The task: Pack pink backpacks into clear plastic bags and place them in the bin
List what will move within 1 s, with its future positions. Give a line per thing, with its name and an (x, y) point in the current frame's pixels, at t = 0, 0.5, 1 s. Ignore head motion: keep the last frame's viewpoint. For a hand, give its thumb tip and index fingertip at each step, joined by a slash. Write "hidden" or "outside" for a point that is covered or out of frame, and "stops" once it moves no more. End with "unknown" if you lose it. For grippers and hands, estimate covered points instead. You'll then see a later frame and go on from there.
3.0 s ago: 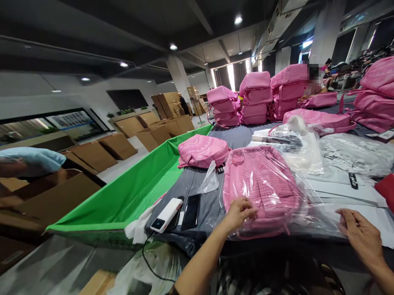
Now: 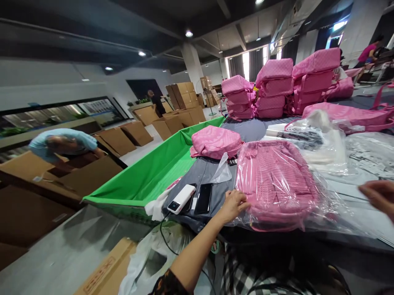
pink checked backpack: (276, 182) (268, 185) (270, 184)
clear plastic bag: (279, 188) (270, 192) (271, 191)

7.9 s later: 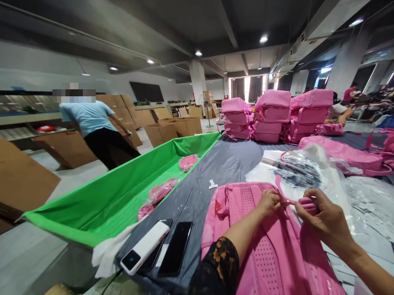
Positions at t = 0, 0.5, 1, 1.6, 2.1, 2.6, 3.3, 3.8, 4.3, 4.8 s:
pink camouflage backpack: (262, 242) (267, 259) (259, 250) (251, 237) (271, 281) (271, 251) (261, 231) (254, 228) (255, 227) (255, 219)
left hand: (283, 206)/(286, 207) (284, 205)/(288, 211) outside (236, 208)/(234, 192) (242, 219)/(242, 206) (264, 218)/(250, 195) (269, 224)/(261, 204) (257, 221)/(254, 201) (251, 214)/(248, 213) (254, 214)/(250, 207)
right hand: (295, 203)/(302, 204) (314, 198)/(317, 199) (250, 188)/(252, 182) (256, 203)/(256, 192) (263, 218)/(261, 210) (260, 202)/(259, 197) unknown

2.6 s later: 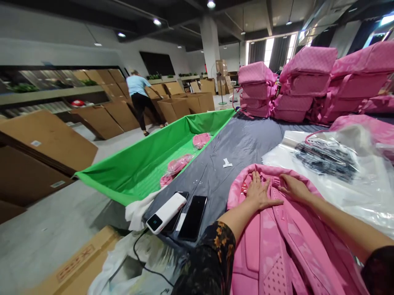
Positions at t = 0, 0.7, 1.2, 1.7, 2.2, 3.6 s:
pink camouflage backpack: (286, 234) (278, 214) (269, 210) (271, 209) (272, 202) (271, 224)
left hand: (285, 204)/(269, 178) (291, 211)/(282, 189) (275, 205)/(273, 184) (269, 197)/(266, 195) (272, 197)/(268, 190) (280, 249)/(280, 239)

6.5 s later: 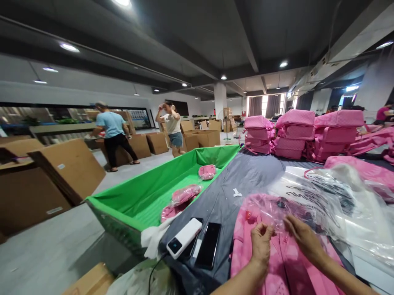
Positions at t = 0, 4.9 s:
clear plastic bag: (302, 205) (271, 262)
left hand: (272, 223)/(270, 236) outside
right hand: (284, 216)/(286, 225) outside

